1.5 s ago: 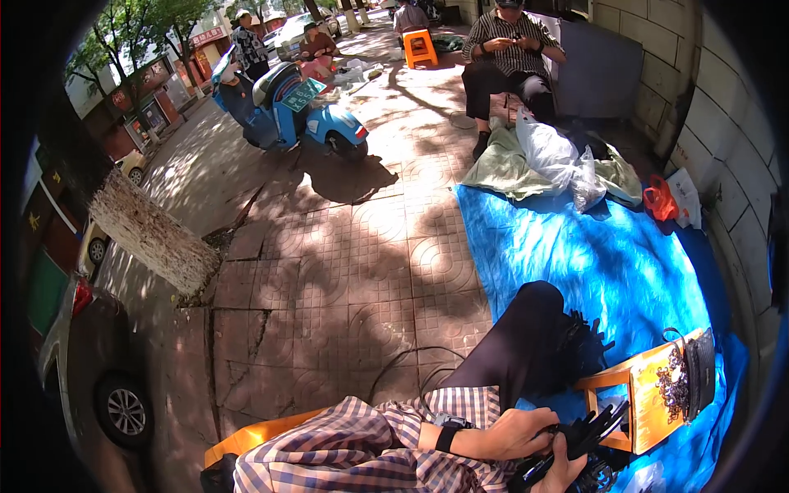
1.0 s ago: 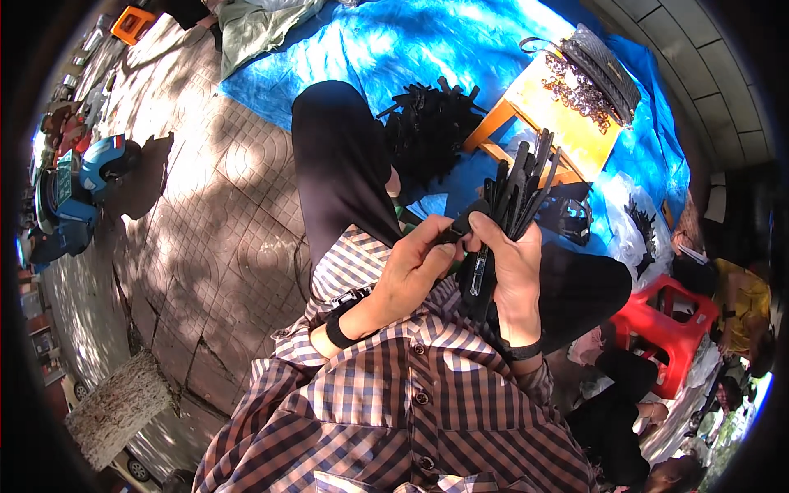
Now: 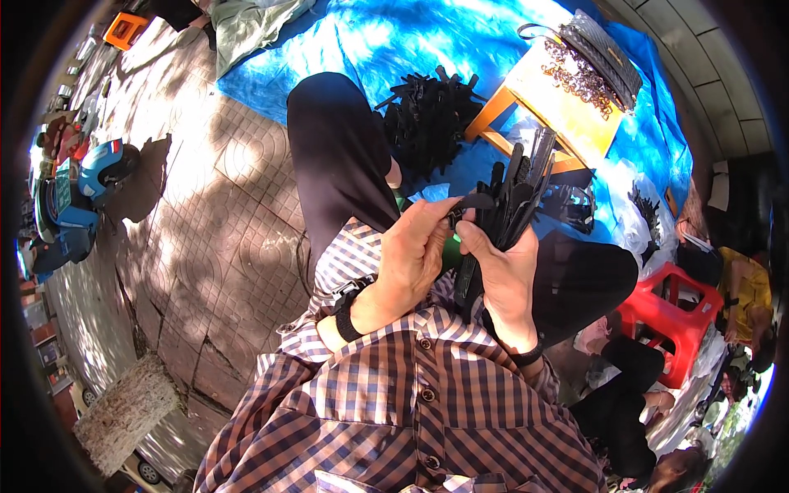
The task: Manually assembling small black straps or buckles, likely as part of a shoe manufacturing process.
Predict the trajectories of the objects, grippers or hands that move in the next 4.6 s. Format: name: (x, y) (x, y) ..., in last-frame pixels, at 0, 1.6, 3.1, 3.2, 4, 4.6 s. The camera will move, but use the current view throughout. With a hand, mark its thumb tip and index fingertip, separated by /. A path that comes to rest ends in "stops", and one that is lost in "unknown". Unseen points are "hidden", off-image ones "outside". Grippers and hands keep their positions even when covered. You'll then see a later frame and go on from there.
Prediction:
bundle of black straps: (505, 214) (514, 222) (499, 182) (505, 184) (524, 215) (526, 211)
short black strap: (461, 210) (468, 218) (451, 217) (453, 216) (465, 148) hidden
left hand: (447, 218)/(460, 200) (455, 232)/(459, 224) (435, 225)/(448, 230) (440, 226)/(453, 231) (460, 165)/(459, 167) (494, 250)/(503, 226)
right hand: (464, 223)/(474, 207) (472, 231)/(484, 217) (468, 206)/(476, 186) (477, 206)/(484, 189) (516, 194)/(508, 198) (526, 187)/(515, 187)

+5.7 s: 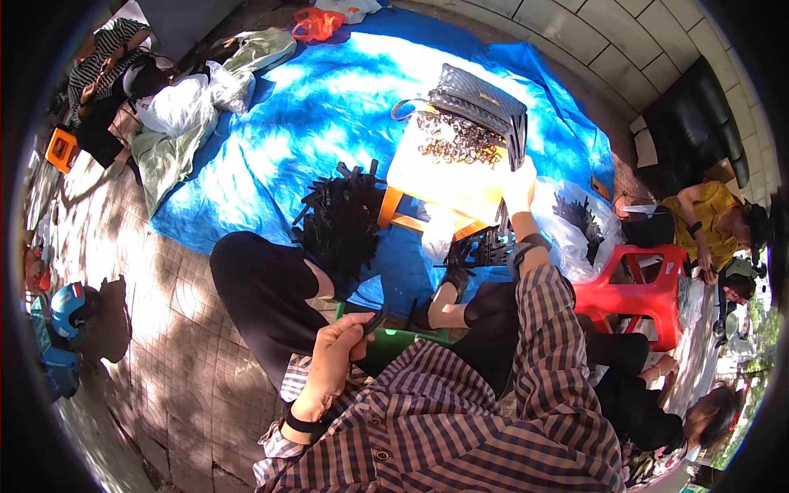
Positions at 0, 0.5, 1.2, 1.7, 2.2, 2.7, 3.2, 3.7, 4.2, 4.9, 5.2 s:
bundle of black straps: (514, 166) (507, 152) (438, 289) (438, 307) (434, 316) (414, 322) (437, 324) (424, 332) (427, 327) (438, 317) (442, 325)
short black strap: (371, 324) (402, 330) (402, 331) (396, 336) (404, 349) (387, 342) (405, 351) (402, 362) (397, 352) (391, 357) (392, 362)
small metal buckle: hidden hidden (414, 317) (412, 327) (418, 337) (417, 339) (415, 342) (410, 359) (411, 345) (409, 349) (406, 356)
left hand: (356, 326)/(376, 319) (391, 342)/(396, 324) (391, 341)/(396, 330) (384, 343)/(390, 336) (388, 360)/(392, 352) (379, 348)/(378, 347) (395, 346)/(404, 353) (395, 361)/(399, 372) (407, 359)/(405, 341) (396, 362)/(391, 350) (402, 367)/(396, 355)
right hand: (503, 162)/(516, 162) (499, 167)/(516, 156) (419, 315)/(421, 297) (416, 334)/(414, 318) (420, 334)/(418, 315) (409, 354)/(401, 328) (429, 344)/(427, 333) (418, 358)/(417, 345) (414, 347)/(412, 329) (413, 342)/(419, 319) (412, 347)/(417, 345)

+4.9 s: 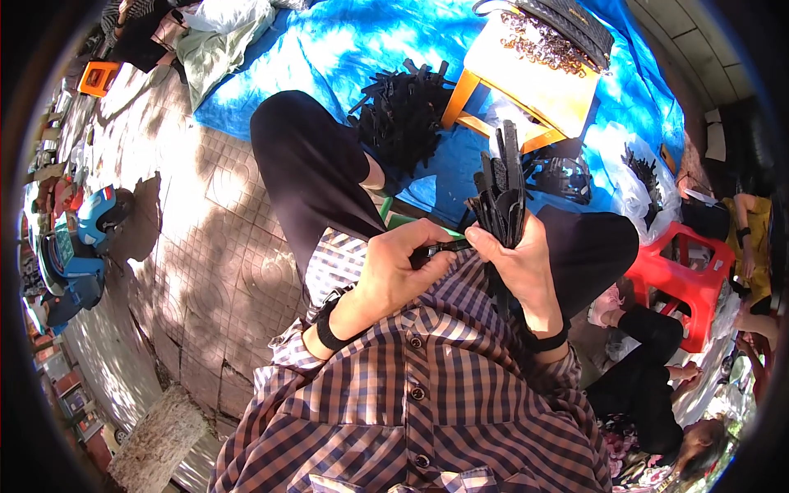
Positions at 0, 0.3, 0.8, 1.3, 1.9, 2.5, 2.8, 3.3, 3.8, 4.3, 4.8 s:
bundle of black straps: (503, 212) (509, 220) (517, 219) (513, 220) (502, 217) (493, 209) (496, 204) (490, 199) (490, 198) (496, 196) (405, 180)
short black strap: (440, 249) (441, 255) (447, 250) (444, 251) (447, 256) (437, 261) (441, 255) (436, 261) (434, 262) (435, 265) hidden
small metal buckle: (464, 244) (459, 251) (468, 244) (463, 244) (453, 249) (447, 238) (446, 236) hidden hidden hidden hidden
left hand: (444, 256)/(441, 242) (450, 264)/(447, 248) (451, 258)/(445, 241) (448, 256)/(442, 244) (440, 248)/(444, 252) (437, 239)/(455, 245) (439, 244)/(434, 232) (434, 252)/(429, 240) (428, 253)/(430, 248) (421, 250)/(425, 246) (379, 213)/(396, 220)
right hand: (470, 234)/(480, 212) (469, 239)/(475, 239) (478, 230)/(491, 241) (475, 229)/(480, 233) (470, 227)/(474, 230) (455, 223)/(463, 213) (455, 217)/(466, 207) (449, 214)/(457, 209) (445, 216)/(454, 209) (442, 215)/(449, 206) (410, 224)/(435, 167)

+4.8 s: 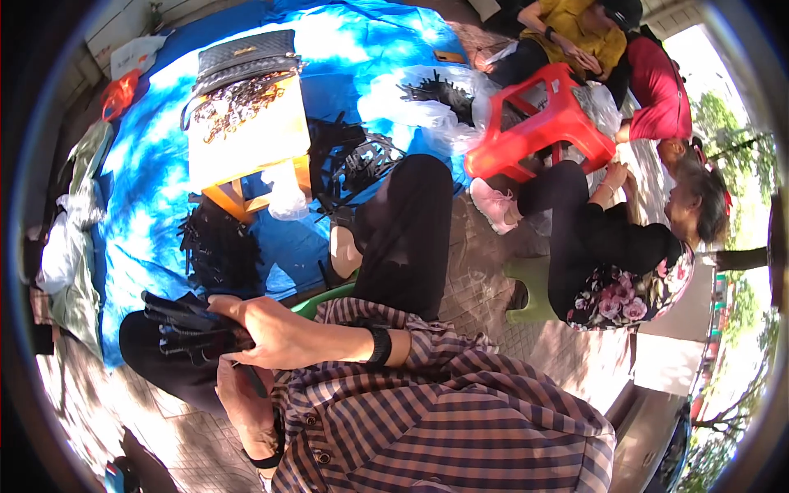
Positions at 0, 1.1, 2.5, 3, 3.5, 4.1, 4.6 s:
bundle of black straps: (203, 330) (267, 278) (253, 299) (247, 297) (250, 294) (243, 305) (241, 312)
short black strap: hidden (262, 351) (257, 360) (253, 355) (253, 353) (246, 358) (243, 354)
left hand: (220, 356)/(237, 349) (250, 352)/(241, 334) (251, 352)/(248, 347) (249, 351)/(245, 348) (249, 349)/(247, 348) (246, 360)/(244, 356) (251, 370)/(250, 364)
right hand: (228, 356)/(216, 300) (245, 314)/(244, 296) (235, 333)/(247, 327) (229, 332)/(239, 319) (237, 331)/(245, 323) (231, 334)/(235, 325) (229, 337)/(235, 331)

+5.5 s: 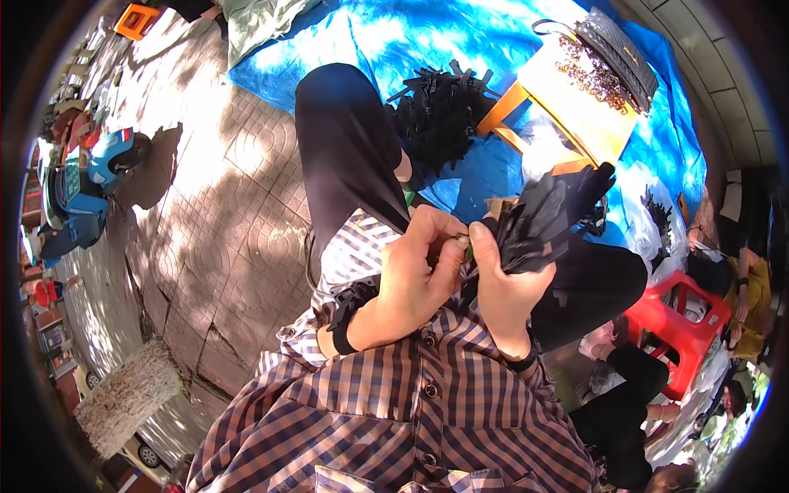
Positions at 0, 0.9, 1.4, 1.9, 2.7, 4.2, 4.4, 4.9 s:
bundle of black straps: (524, 232) (522, 217) (515, 215) (516, 217) (534, 208) (512, 218) (517, 214) (520, 215)
short black strap: (466, 243) (468, 241) (432, 260) (447, 250) (453, 226) (463, 213) stops
left hand: (458, 240)/(454, 235) (460, 258)/(465, 253) (437, 239)/(445, 247) (444, 240)/(441, 236) (446, 221)/(455, 208) (451, 227)/(461, 216) (449, 231)/(459, 216) (455, 234)/(454, 227)
right hand: (475, 225)/(498, 210) (490, 220)/(493, 203) (472, 222)/(471, 216) (470, 219)/(476, 224) (506, 193)/(506, 190) (472, 229)/(481, 221) (476, 225)/(486, 214) (478, 228)/(487, 217)

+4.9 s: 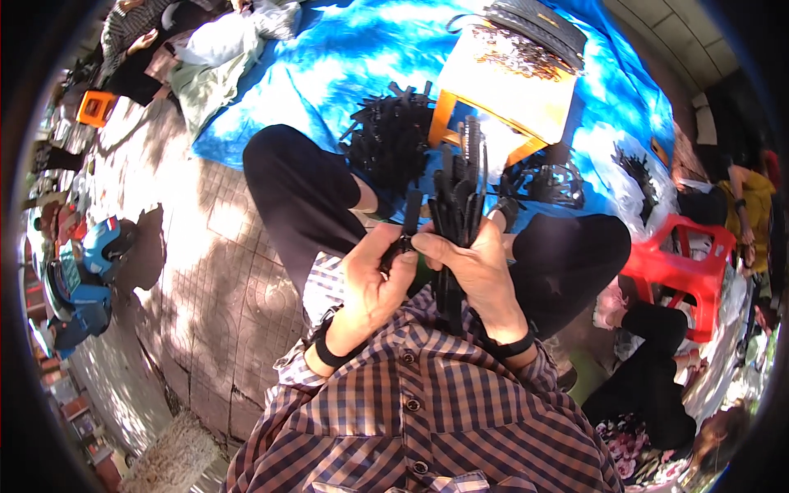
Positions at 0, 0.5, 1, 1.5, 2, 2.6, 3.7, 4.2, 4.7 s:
bundle of black straps: (457, 217) (462, 207) (468, 202) (474, 213) (448, 209) (576, 87) (553, 98) (570, 107) (451, 217)
short black strap: (406, 234) (411, 241) (428, 233) hidden hidden hidden hidden hidden hidden
small metal buckle: (406, 243) (412, 238) (433, 228) hidden hidden hidden hidden hidden hidden
short black strap: hidden hidden hidden hidden (463, 260) (397, 223) (375, 219) (399, 235) (407, 225)
left hand: (405, 252)/(404, 245) (411, 246)/(415, 248) (422, 232)/(426, 247) (428, 225)/(439, 217) (438, 246)/(446, 235) (396, 232)/(407, 223) (376, 229)/(384, 227) (395, 245)/(405, 238) (427, 235)/(427, 231)
right hand: (419, 241)/(428, 228) (419, 225)/(434, 209) (440, 206)/(442, 203) (463, 184)/(454, 184) (447, 201)/(434, 202) (561, 93)/(567, 92) (547, 114)/(558, 110) (555, 117)/(564, 118) (456, 245)/(455, 222)

